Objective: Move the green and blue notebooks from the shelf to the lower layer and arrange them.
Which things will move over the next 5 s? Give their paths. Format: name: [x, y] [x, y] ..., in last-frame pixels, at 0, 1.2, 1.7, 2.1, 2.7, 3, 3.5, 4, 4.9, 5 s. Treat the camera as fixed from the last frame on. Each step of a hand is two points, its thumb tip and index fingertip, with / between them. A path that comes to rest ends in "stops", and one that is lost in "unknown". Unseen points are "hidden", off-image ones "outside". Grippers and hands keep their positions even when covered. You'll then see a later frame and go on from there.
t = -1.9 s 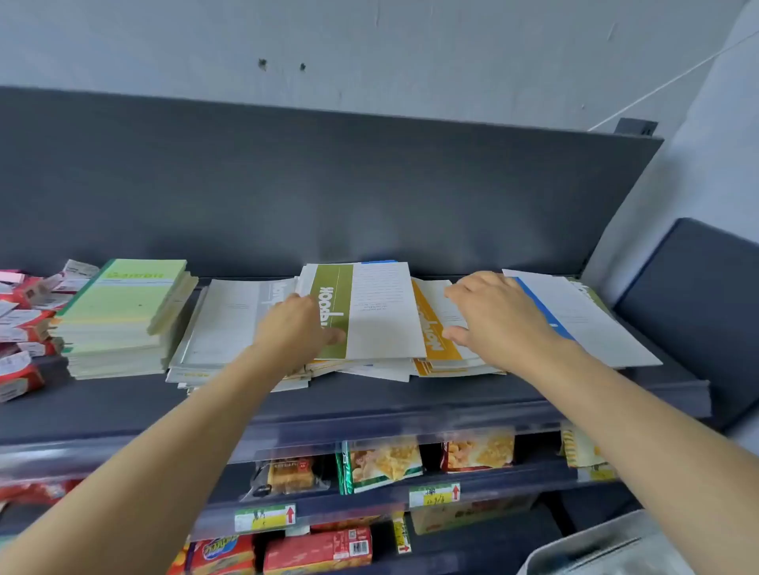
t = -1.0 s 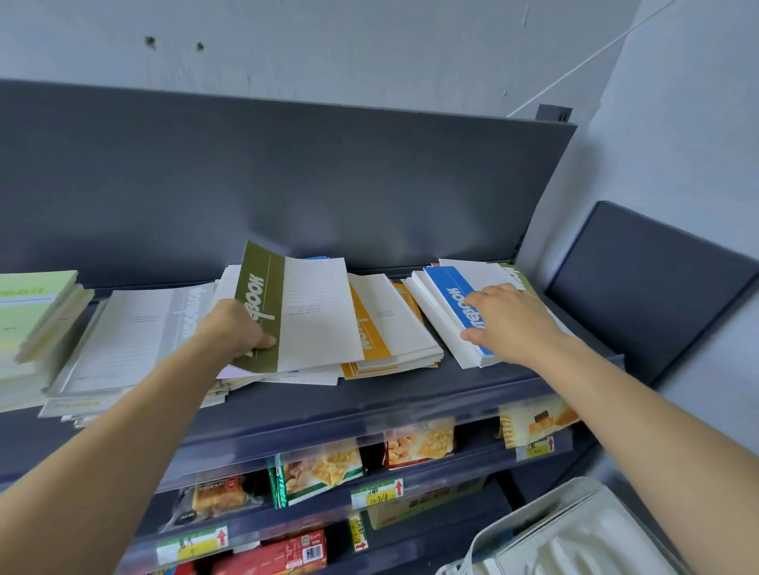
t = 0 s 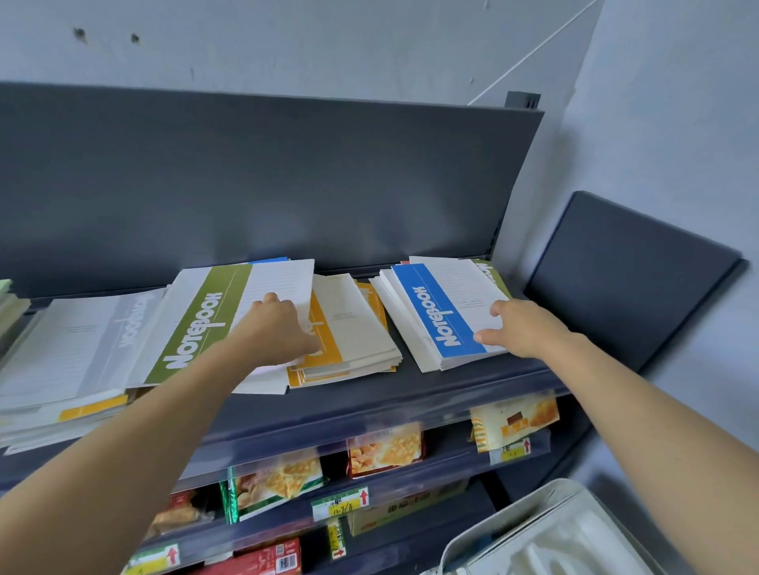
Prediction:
green and white notebook: [237, 318] [242, 295] [282, 282] [200, 336] [114, 389] [257, 479] hidden hidden hidden hidden
blue and white notebook: [457, 306] [465, 275] [468, 253] [438, 325] [322, 403] outside hidden hidden hidden hidden
left hand: [317, 338]/[292, 314] [254, 299]/[258, 298] [161, 306]/[188, 304] [88, 369]/[115, 369] [20, 398]/outside [145, 442]/[157, 356] unknown
right hand: [474, 334]/[492, 314] [505, 286]/[504, 276] [516, 281]/[524, 265] [504, 371]/[521, 349] [414, 481]/[435, 446] outside unknown

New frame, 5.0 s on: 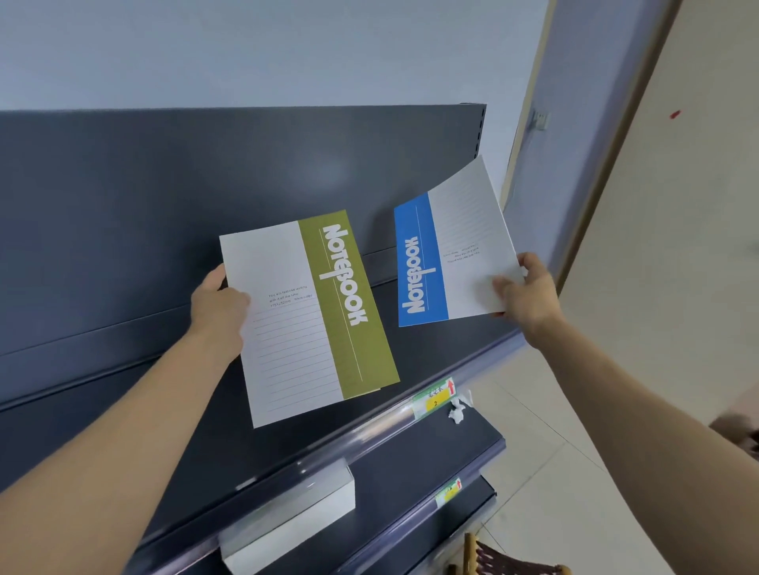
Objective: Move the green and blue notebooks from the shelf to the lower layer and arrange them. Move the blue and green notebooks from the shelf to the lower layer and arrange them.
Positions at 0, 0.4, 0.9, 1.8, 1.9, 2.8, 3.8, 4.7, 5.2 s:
green and white notebook: [308, 317] [347, 316] [366, 342] [372, 352] [374, 350] stops
blue and white notebook: [455, 249] [479, 234] [481, 242] [474, 260] [473, 259] [486, 278] [460, 271] [470, 280] [470, 280]
left hand: [242, 303]/[247, 258] [300, 297]/[307, 268] [334, 313]/[346, 307] [346, 313]/[331, 307] [361, 302]/[353, 298] [382, 289]/[379, 286] [359, 286]/[358, 285] [341, 303]/[343, 301] [155, 332]/[135, 304]
right hand: [499, 275]/[505, 262] [513, 256]/[518, 245] [510, 260]/[510, 254] [502, 267]/[502, 266] [500, 266]/[499, 266] [510, 247]/[494, 243] [440, 235]/[435, 227] [416, 277]/[409, 275] [220, 305]/[215, 280]

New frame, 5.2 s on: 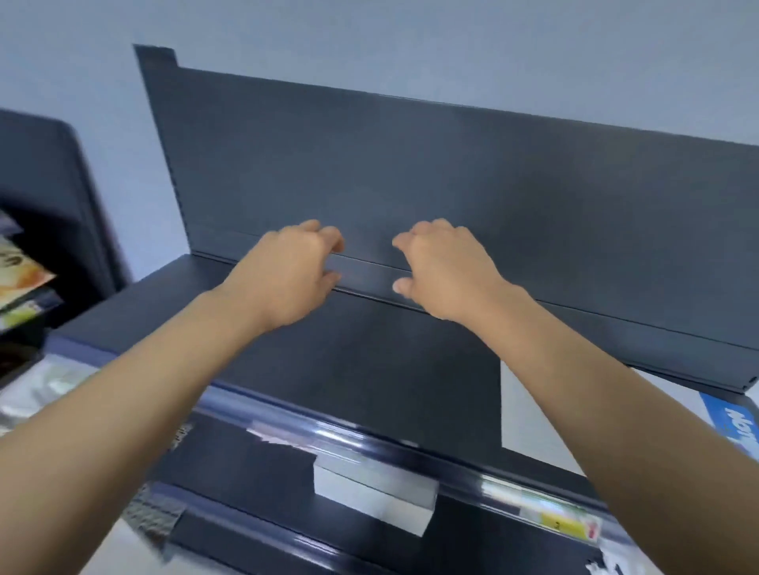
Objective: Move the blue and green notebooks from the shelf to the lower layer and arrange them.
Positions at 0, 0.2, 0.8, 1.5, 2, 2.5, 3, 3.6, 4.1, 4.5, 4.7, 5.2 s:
green and white notebook: hidden outside outside outside outside outside outside outside outside outside outside [112, 247]
left hand: [338, 266]/[340, 241] [116, 262]/[116, 215] outside outside outside outside outside outside outside outside outside outside
right hand: [390, 272]/[400, 251] [179, 252]/[195, 226] outside outside outside outside outside outside outside outside outside [142, 265]/[110, 252]

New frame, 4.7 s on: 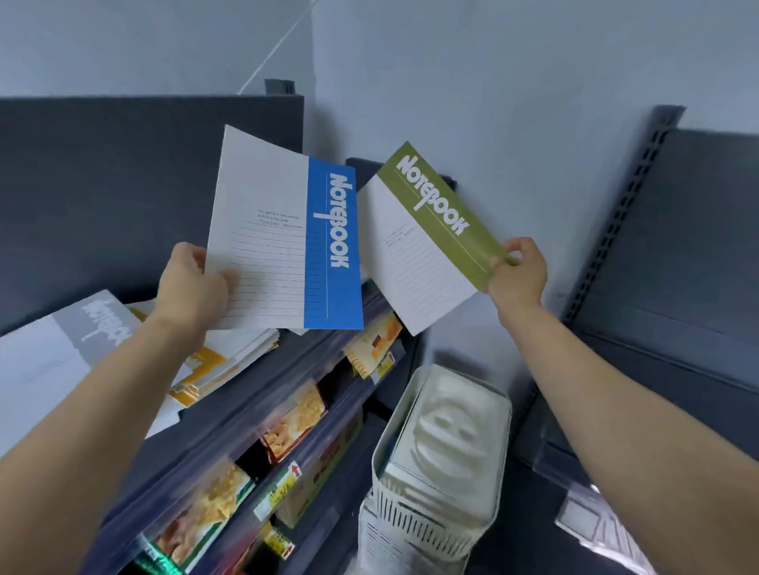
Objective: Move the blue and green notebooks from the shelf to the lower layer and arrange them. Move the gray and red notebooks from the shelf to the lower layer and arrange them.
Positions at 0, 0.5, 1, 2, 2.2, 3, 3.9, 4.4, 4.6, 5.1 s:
blue and white notebook: [285, 235] [597, 333] outside outside outside hidden hidden hidden hidden hidden
green and white notebook: [425, 237] outside hidden outside outside outside outside outside hidden hidden
left hand: [229, 264]/[216, 253] [499, 335]/[492, 325] outside outside outside outside outside outside outside outside
right hand: [500, 265]/[499, 251] outside unknown

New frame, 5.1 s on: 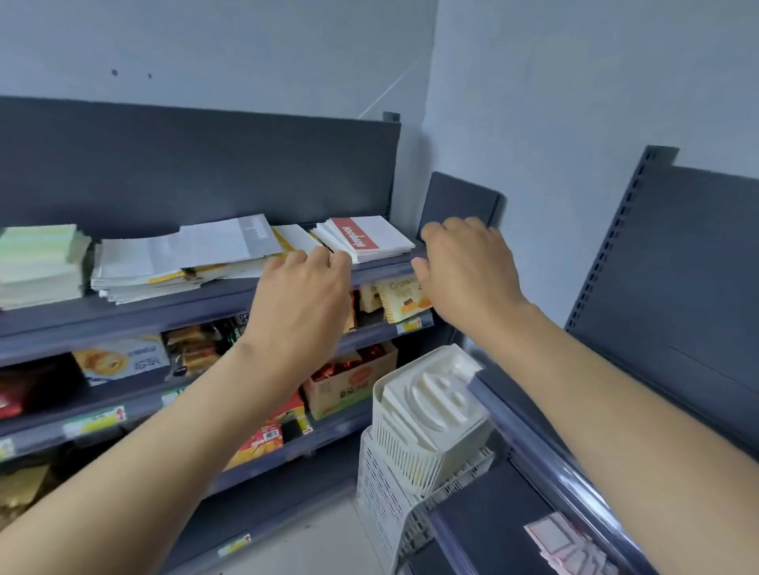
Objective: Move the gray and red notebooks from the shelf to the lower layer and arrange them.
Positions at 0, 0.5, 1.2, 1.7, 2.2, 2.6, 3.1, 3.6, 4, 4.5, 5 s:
gray and white notebook: [229, 241] [229, 241] [229, 241] [231, 237] [221, 222] [245, 206] [285, 207] [299, 200] [332, 193] [401, 240] outside
red and white notebook: [368, 234] [368, 234] [368, 234] [368, 234] [368, 234] [366, 228] [373, 237] [383, 230] [418, 205] [533, 271] outside
left hand: [312, 318]/[319, 298] [250, 236]/[236, 226] [207, 242]/[190, 244] [232, 251]/[206, 248] [191, 229]/[183, 225] [215, 215]/[210, 210] [259, 212]/[251, 207] [274, 207]/[266, 203] [298, 202]/[293, 198] [361, 245]/[367, 240] [647, 418]/[650, 416]
right hand: [429, 246]/[430, 244] [330, 198]/[334, 198] [277, 211]/[286, 207] [283, 216]/[290, 212] [285, 216]/[292, 215] [349, 230]/[362, 229] [380, 242]/[406, 237] [418, 226]/[418, 224] [450, 224]/[446, 219] [563, 316]/[558, 292] unknown

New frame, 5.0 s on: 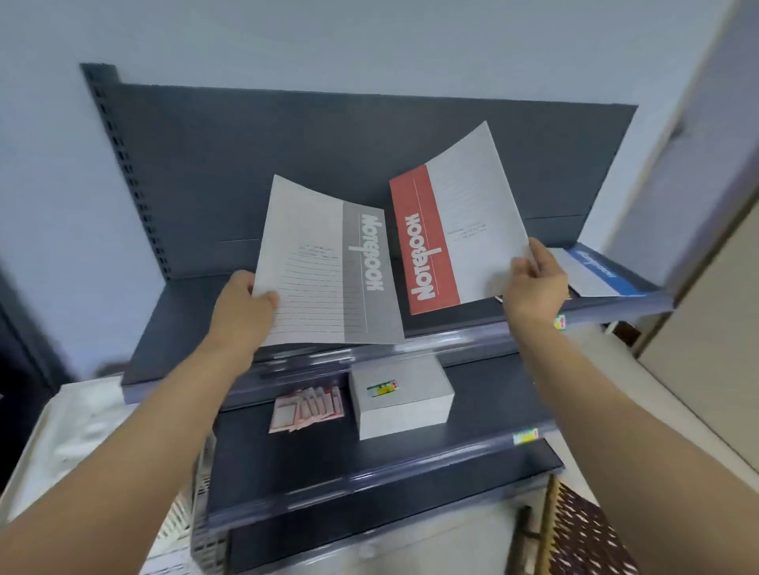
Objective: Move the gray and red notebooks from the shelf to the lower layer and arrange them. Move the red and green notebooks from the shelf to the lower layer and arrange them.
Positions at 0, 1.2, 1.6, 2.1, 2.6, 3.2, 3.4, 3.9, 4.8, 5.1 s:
gray and white notebook: [327, 268] [463, 257] [481, 262] [515, 280] [522, 275] [526, 283] [529, 273] stops
red and white notebook: [459, 225] [567, 204] [559, 197] [592, 202] [579, 223] [549, 238] [539, 251] [511, 271] [466, 281] [464, 282]
left hand: [268, 287]/[268, 285] [434, 267]/[426, 265] [454, 271]/[449, 270] [501, 290]/[490, 291] [509, 285]/[499, 284] [500, 266]/[498, 270] [490, 242]/[478, 241] [471, 241]/[454, 230] [439, 297]/[441, 298] [435, 289]/[424, 293]
right hand: [520, 264]/[527, 242] [617, 231]/[620, 216] [608, 222]/[607, 207] [646, 219]/[643, 208] [636, 230]/[630, 218] [610, 229]/[596, 223] [588, 227]/[575, 225] [540, 227]/[531, 230] [514, 221]/[504, 220] [505, 217]/[499, 221]

